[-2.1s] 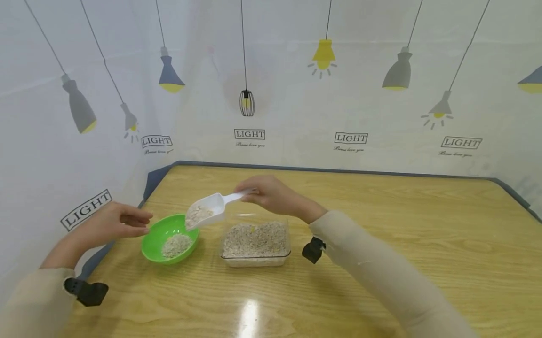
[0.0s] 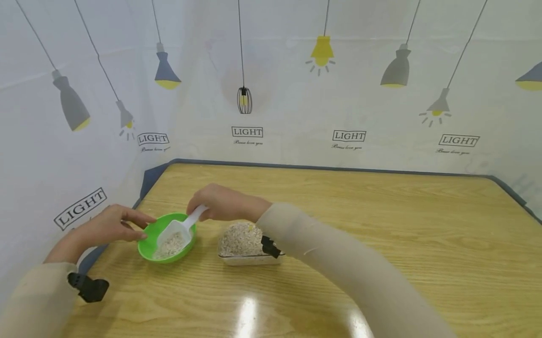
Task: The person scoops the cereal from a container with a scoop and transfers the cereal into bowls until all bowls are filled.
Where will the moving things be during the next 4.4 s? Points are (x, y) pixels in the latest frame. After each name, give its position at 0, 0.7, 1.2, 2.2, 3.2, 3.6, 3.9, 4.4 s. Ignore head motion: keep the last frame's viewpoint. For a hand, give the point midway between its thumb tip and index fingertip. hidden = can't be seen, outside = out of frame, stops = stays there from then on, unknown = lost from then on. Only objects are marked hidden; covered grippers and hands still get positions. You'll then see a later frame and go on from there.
white plastic scoop: (180, 233) (182, 221) (188, 211) (244, 198) (277, 213) (279, 216) (278, 219) (276, 223)
left hand: (160, 226) (160, 227) (160, 224) (212, 217) (229, 228) stops
right hand: (199, 216) (200, 205) (209, 196) (261, 185) (278, 197) (279, 200) (279, 203) (283, 209)

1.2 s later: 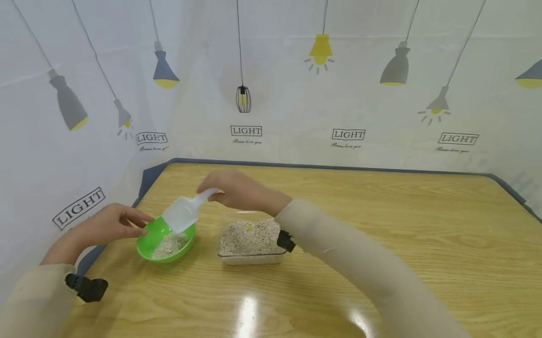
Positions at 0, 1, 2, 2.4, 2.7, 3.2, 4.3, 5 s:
white plastic scoop: (186, 210) (243, 197) (276, 212) (278, 215) (277, 218) (275, 222) (270, 228) (271, 228)
left hand: (159, 224) (210, 216) (228, 228) stops
right hand: (208, 196) (260, 184) (277, 196) (277, 199) (278, 203) (282, 208) (287, 218) (290, 218)

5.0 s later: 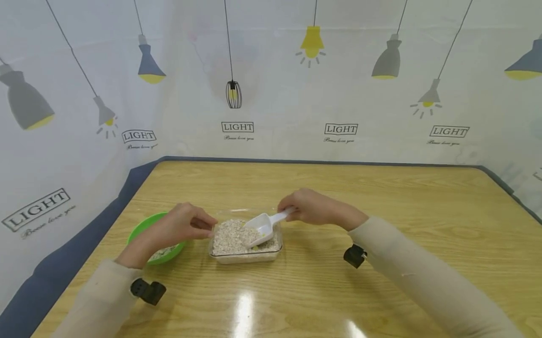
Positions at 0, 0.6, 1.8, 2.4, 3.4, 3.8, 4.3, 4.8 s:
white plastic scoop: (264, 226) (266, 220) (237, 202) (210, 202) (192, 210) (188, 208) (180, 209) (172, 210)
left hand: (220, 227) (219, 227) (185, 218) (155, 217) (149, 220) stops
right hand: (283, 216) (287, 211) (262, 195) (237, 193) (217, 198) (210, 195) (200, 194) (192, 195)

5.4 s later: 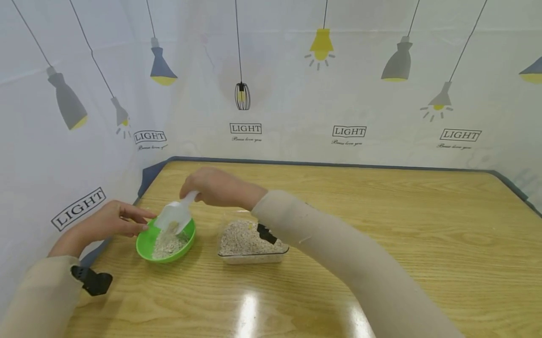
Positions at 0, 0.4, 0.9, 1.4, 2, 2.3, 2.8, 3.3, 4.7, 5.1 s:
white plastic scoop: (177, 215) (181, 209) (191, 201) (215, 196) (247, 202) (260, 209) (273, 210) (273, 211) (267, 223) (265, 224)
left hand: (159, 220) (160, 221) (159, 215) (183, 204) (218, 215) (224, 222) (226, 227) stops
right hand: (194, 198) (200, 193) (212, 186) (234, 181) (264, 188) (272, 195) (280, 195) (277, 197) (282, 210) (280, 212)

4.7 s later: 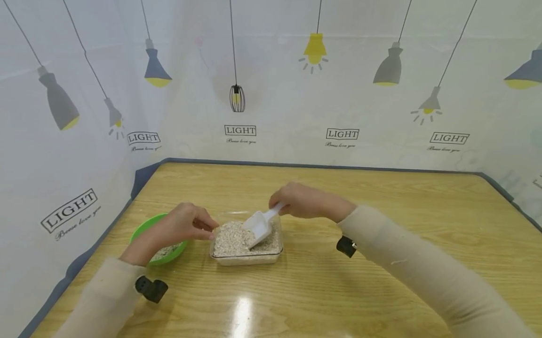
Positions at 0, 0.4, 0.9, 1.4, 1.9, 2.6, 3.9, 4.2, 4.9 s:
white plastic scoop: (261, 224) (259, 225) (259, 227) (263, 226) (268, 220) (262, 206) (210, 199) (198, 203) (170, 222)
left hand: (220, 230) (220, 230) (220, 230) (220, 229) (220, 230) (208, 223) (155, 213) (153, 219) (154, 222)
right hand: (276, 211) (274, 213) (275, 214) (280, 216) (288, 211) (283, 200) (236, 190) (224, 193) (195, 207)

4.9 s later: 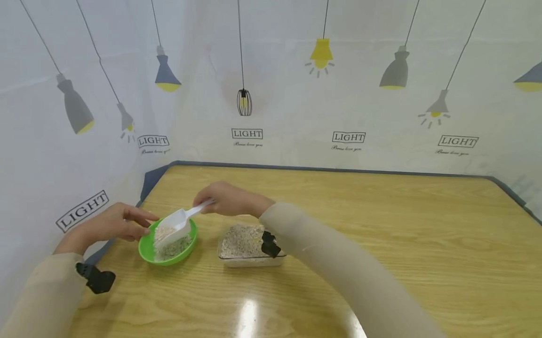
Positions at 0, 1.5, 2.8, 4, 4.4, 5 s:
white plastic scoop: (179, 223) (187, 215) (226, 196) (275, 209) (275, 213) (274, 218)
left hand: (163, 223) (162, 224) (183, 203) (229, 228) stops
right hand: (202, 209) (207, 199) (243, 183) (283, 199) unknown

